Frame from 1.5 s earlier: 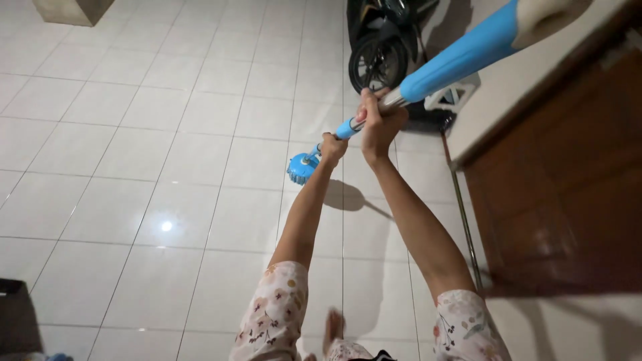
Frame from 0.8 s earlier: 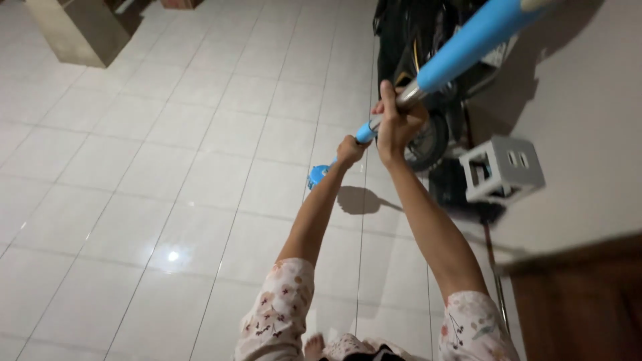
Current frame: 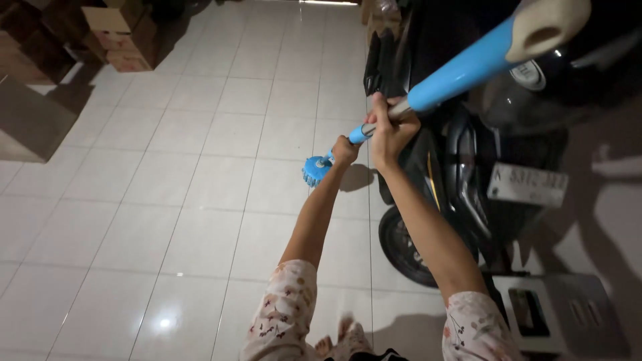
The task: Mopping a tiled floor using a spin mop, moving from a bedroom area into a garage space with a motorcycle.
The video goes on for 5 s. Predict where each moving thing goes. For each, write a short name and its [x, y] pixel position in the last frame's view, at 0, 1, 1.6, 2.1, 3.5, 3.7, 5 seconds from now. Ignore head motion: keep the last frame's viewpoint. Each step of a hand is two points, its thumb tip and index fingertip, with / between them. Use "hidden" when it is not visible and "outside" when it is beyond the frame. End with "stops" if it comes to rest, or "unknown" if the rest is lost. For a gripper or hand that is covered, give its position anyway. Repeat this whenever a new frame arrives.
blue spin mop: [358, 134] [344, 16] outside outside outside outside outside
left hand: [363, 139]/[348, 141] [351, 34]/[339, 28] outside [341, 2]/[342, 3] outside outside outside
right hand: [377, 95]/[381, 109] outside [335, 1]/[335, 3] [339, 15]/[335, 15] outside outside outside

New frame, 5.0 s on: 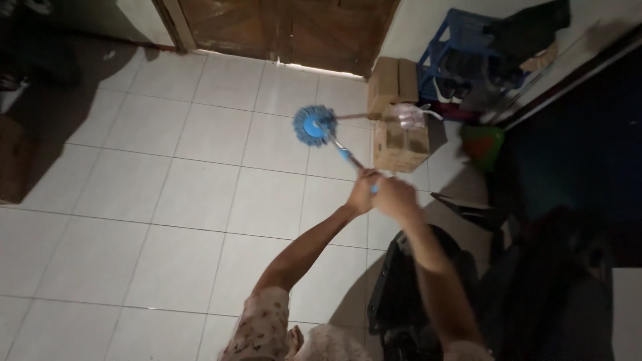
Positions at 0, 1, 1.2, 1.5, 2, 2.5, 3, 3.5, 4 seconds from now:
blue spin mop: [345, 153] [362, 145] [374, 156] [366, 135] [364, 133] [368, 143] [358, 138] [356, 231] [351, 193]
left hand: [378, 193]/[381, 179] [382, 190]/[389, 171] [403, 199]/[407, 184] [384, 165]/[384, 158] [364, 180]/[370, 163] [371, 177]/[380, 164] [357, 184]/[364, 168] [378, 282]/[382, 273] [353, 242]/[365, 228]
right hand: [372, 194]/[377, 188] [388, 187]/[393, 184] [406, 203]/[412, 196] [376, 166]/[377, 155] [363, 180]/[362, 179] [367, 179]/[371, 177] [356, 190]/[355, 186] [379, 304]/[380, 290] [353, 255]/[353, 246]

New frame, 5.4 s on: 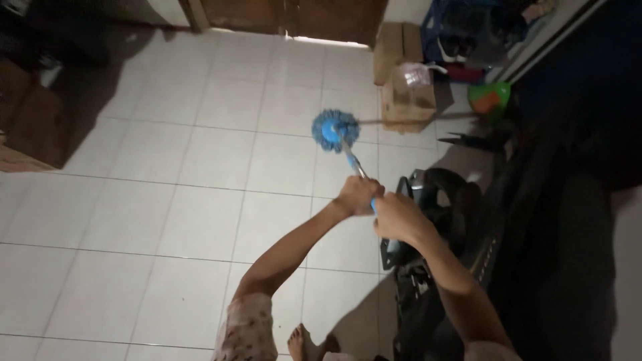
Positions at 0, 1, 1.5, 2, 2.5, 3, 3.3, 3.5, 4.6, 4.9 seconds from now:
blue spin mop: [352, 160] [300, 105] [286, 101] [269, 74] [242, 70] [240, 70] [215, 98] [195, 117] [166, 86] [182, 61]
left hand: [374, 201]/[375, 196] [320, 156]/[323, 148] [322, 144]/[322, 136] [284, 122]/[290, 109] [267, 114]/[270, 99] [257, 125]/[262, 107] [255, 144]/[253, 134] [246, 162]/[240, 155] [218, 129]/[214, 124] [191, 107]/[200, 94]
right hand: [380, 217]/[384, 209] [317, 166]/[316, 149] [318, 150]/[320, 144] [285, 130]/[284, 116] [259, 113]/[263, 107] [253, 129]/[253, 111] [241, 151]/[238, 138] [207, 171]/[207, 144] [166, 128]/[170, 116] [187, 107]/[190, 110]

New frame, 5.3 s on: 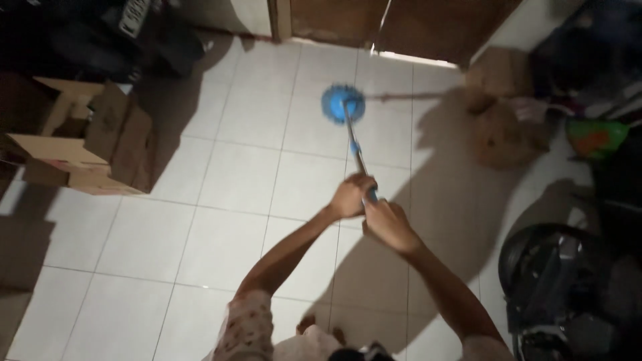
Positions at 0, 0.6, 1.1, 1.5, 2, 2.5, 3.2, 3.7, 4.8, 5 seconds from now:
blue spin mop: [355, 148] [353, 102] [358, 104] [345, 102] [329, 87] [322, 78] [316, 82] [308, 87] [277, 102] [272, 115]
left hand: [369, 202]/[374, 188] [360, 150]/[361, 129] [374, 151]/[377, 141] [372, 154]/[373, 143] [350, 136]/[354, 127] [343, 129]/[347, 114] [335, 123]/[340, 115] [337, 129]/[339, 114] [320, 148]/[318, 140] [312, 168]/[313, 169]
right hand: [369, 214]/[368, 200] [355, 137]/[358, 129] [374, 148]/[379, 141] [365, 152]/[372, 147] [342, 141]/[346, 128] [341, 128]/[340, 116] [333, 131]/[330, 125] [332, 128]/[332, 119] [315, 158]/[307, 141] [313, 181]/[302, 162]

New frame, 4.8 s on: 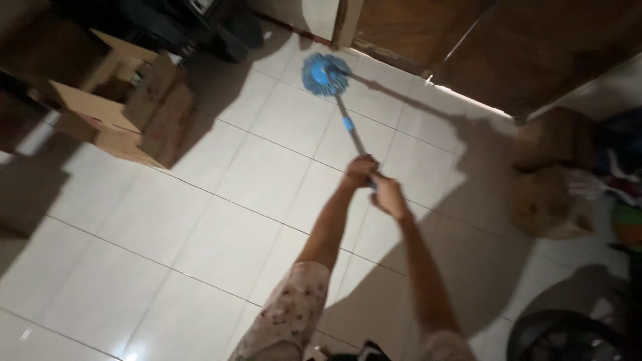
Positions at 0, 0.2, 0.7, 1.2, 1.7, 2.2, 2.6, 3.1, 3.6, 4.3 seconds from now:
blue spin mop: [348, 123] [340, 135] [316, 99] [316, 132] [336, 226] [264, 156] [254, 208] [238, 154] [282, 241] [244, 196]
left hand: [377, 180]/[377, 171] [366, 200]/[366, 201] [352, 148]/[349, 139] [354, 191]/[353, 179] [397, 286]/[396, 271] [307, 190]/[308, 188] [320, 258]/[314, 252] [283, 198]/[284, 186] [361, 296]/[357, 290] [271, 250]/[275, 241]
right hand: [375, 193]/[371, 173] [366, 217]/[361, 193] [347, 159]/[344, 145] [356, 206]/[351, 190] [411, 303]/[413, 276] [304, 208]/[302, 194] [316, 278]/[315, 251] [284, 211]/[281, 191] [364, 334]/[360, 302] [268, 258]/[272, 249]

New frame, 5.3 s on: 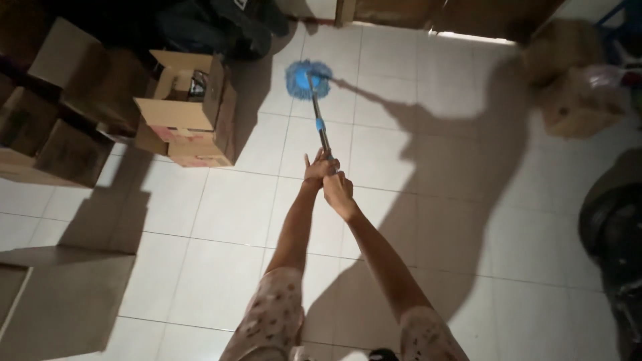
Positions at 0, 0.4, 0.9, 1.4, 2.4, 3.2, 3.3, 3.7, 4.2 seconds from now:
blue spin mop: [320, 124] [324, 143] [335, 177] [341, 97] [328, 109] [353, 112] [358, 116] [388, 159] [390, 120]
left hand: [340, 175]/[337, 169] [348, 194]/[352, 190] [356, 234]/[357, 231] [325, 143]/[333, 129] [338, 151]/[338, 155] [352, 150]/[356, 154] [356, 145]/[359, 156] [409, 196]/[400, 185] [403, 163]/[405, 171]
right hand: [332, 186]/[333, 181] [346, 209]/[350, 193] [334, 264]/[337, 253] [335, 150]/[345, 142] [310, 158]/[315, 151] [351, 149]/[354, 146] [357, 153]/[362, 148] [394, 208]/[399, 199] [393, 162]/[392, 155]

